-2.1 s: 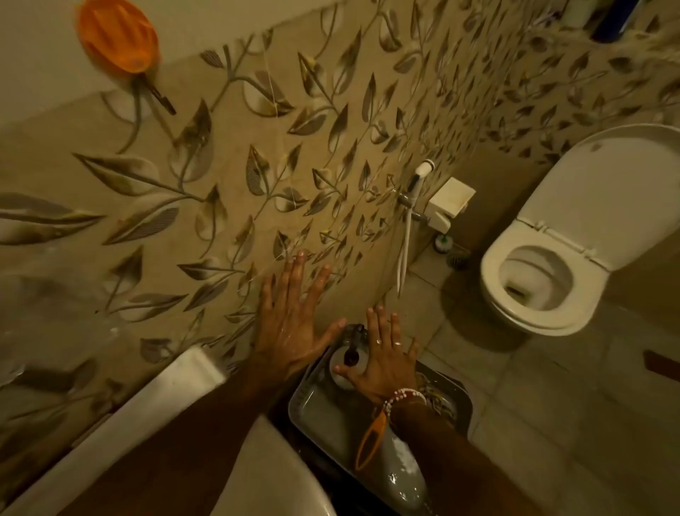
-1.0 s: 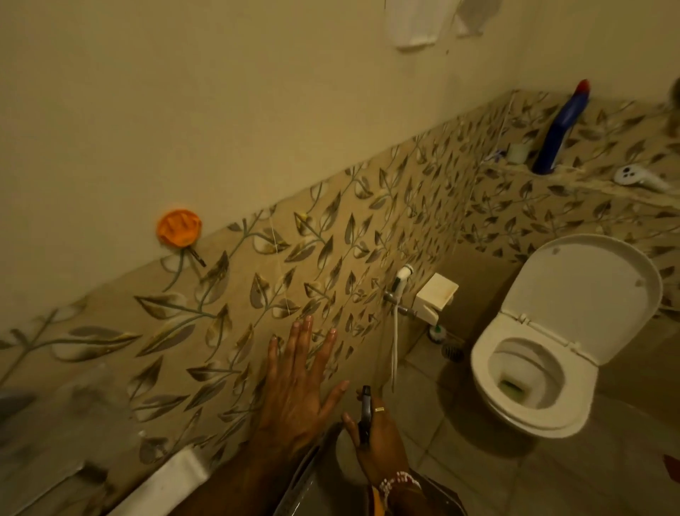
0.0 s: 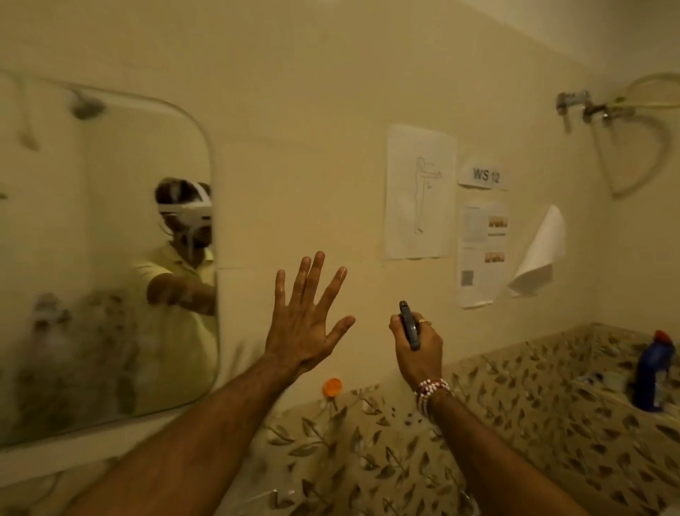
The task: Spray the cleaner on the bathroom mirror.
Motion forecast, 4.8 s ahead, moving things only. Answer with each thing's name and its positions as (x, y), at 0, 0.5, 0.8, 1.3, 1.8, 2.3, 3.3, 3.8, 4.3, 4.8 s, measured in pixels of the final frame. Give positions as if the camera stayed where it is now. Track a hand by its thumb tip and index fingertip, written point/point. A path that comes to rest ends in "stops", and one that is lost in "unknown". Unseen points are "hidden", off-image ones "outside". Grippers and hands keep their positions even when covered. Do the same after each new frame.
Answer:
white spray bottle with black nozzle: (410, 367) (248, 291) (169, 272) (173, 268) (85, 272) (14, 336) (183, 392) (52, 433) outside outside
left hand: (348, 312)/(337, 266) (164, 250)/(142, 190) (57, 238)/(26, 170) outside outside outside (60, 289)/(26, 223) outside outside outside
right hand: (394, 316)/(395, 326) (238, 197)/(239, 210) (160, 156)/(159, 180) (156, 152)/(165, 177) (49, 135)/(54, 163) outside (166, 283)/(174, 306) (18, 306)/(26, 328) outside (58, 400)/(61, 421)

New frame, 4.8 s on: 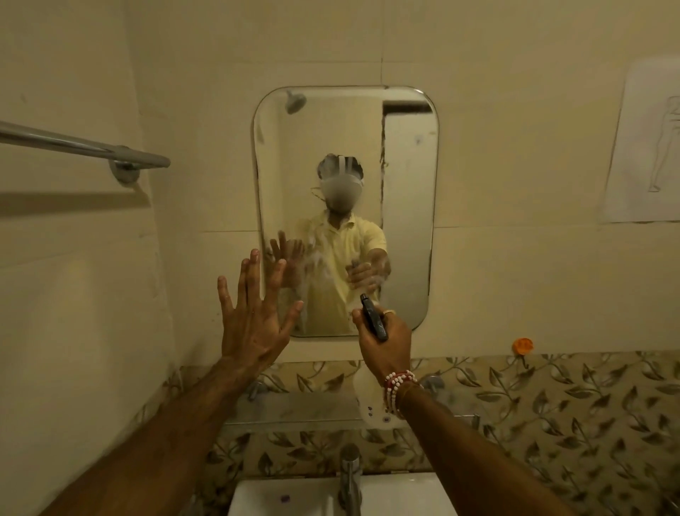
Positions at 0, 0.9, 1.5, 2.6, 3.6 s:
white spray bottle with black nozzle: (377, 390) (411, 433) (326, 431) (459, 456) outside
left hand: (297, 301)/(277, 261) (333, 349)/(314, 310) (280, 356)/(260, 319) (418, 376)/(404, 335) (566, 511)/(560, 465)
right hand: (357, 309)/(364, 322) (391, 347)/(393, 361) (306, 354)/(309, 362) (462, 367)/(461, 387) outside

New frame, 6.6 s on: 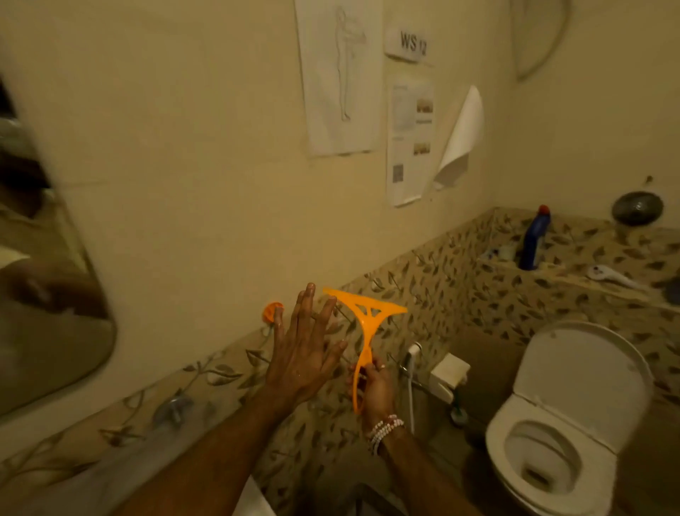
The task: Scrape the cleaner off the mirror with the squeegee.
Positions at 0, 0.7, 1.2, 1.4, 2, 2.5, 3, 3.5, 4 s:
orange squeegee: (368, 332) (183, 110) outside hidden hidden outside outside outside outside
left hand: (337, 332)/(325, 288) (55, 203)/outside outside outside outside outside outside outside outside
right hand: (367, 363)/(357, 356) (171, 153)/(195, 195) outside unknown

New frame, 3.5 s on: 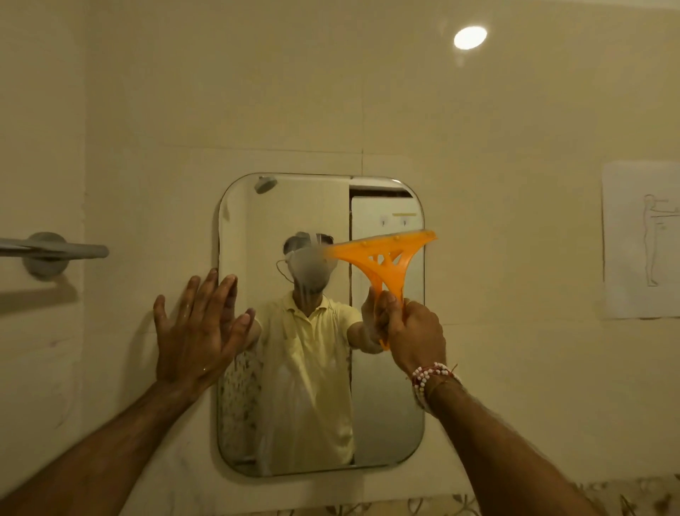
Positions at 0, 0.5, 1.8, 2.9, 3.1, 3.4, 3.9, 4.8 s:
orange squeegee: (389, 268) (394, 261) (297, 235) (266, 281) (268, 343) (282, 366) (336, 306) (400, 310)
left hand: (246, 312)/(227, 282) (281, 243)/(274, 218) (247, 192)/(263, 177) (214, 228)/(222, 210) (216, 244)/(222, 223) (230, 250)/(234, 228) (286, 258)/(288, 235) (302, 264)/(305, 241)
right hand: (390, 290)/(387, 321) (393, 283)/(387, 299) (291, 255)/(286, 274) (263, 314)/(265, 333) (270, 379)/(272, 398) (285, 399)/(289, 415) (336, 342)/(334, 353) (402, 333)/(391, 357)

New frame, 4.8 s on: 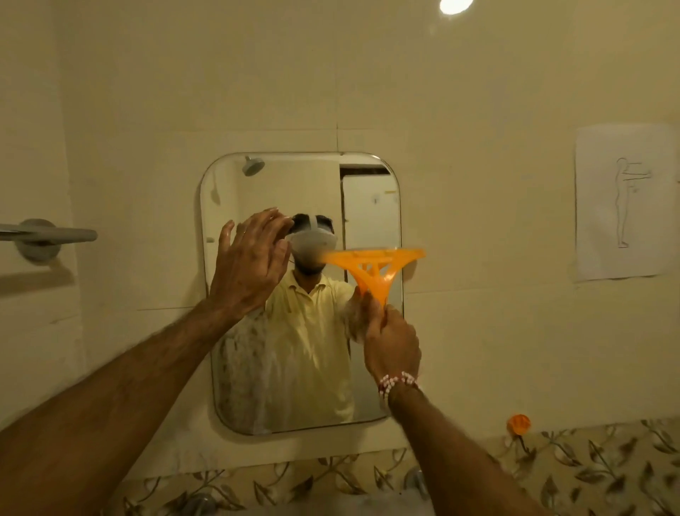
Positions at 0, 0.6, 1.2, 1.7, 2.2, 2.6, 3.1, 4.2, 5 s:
orange squeegee: (376, 279) (309, 300) (269, 386) (279, 324) (311, 419) (374, 342) (365, 441) (272, 440) (423, 416)
left hand: (281, 240)/(283, 218) (246, 244)/(250, 225) (196, 271)/(202, 249) (192, 273)/(196, 249) (241, 291)/(243, 266) (269, 290)/(273, 266) (267, 310)/(273, 284) (225, 339)/(227, 312) (319, 355)/(317, 322)
right hand: (377, 300)/(370, 323) (308, 329)/(302, 343) (267, 417)/(263, 444) (277, 351)/(266, 376) (311, 452)/(304, 487) (375, 363)/(357, 387) (365, 469)/(359, 512) (286, 462)/(302, 478) (444, 429)/(475, 447)

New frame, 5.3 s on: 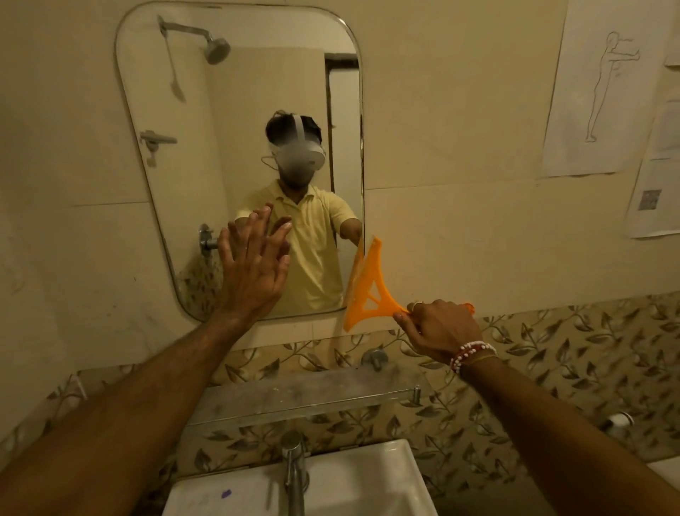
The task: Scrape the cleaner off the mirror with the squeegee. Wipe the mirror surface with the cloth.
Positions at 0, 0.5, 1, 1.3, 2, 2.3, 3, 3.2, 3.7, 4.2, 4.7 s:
orange squeegee: (378, 299) (431, 304) (542, 353) (585, 401) outside outside outside stops
left hand: (286, 255)/(283, 223) (355, 277)/(356, 244) (475, 318)/(482, 286) (530, 359)/(539, 330) (540, 503)/(543, 478) outside/(533, 495) outside/(536, 510) outside/(540, 513) outside/(553, 505) (569, 431)/(570, 409) (547, 440)/(547, 415)
right hand: (397, 312)/(420, 329) (444, 330)/(439, 349) (548, 392)/(531, 395) (583, 428)/(566, 422) outside outside outside outside outside outside outside

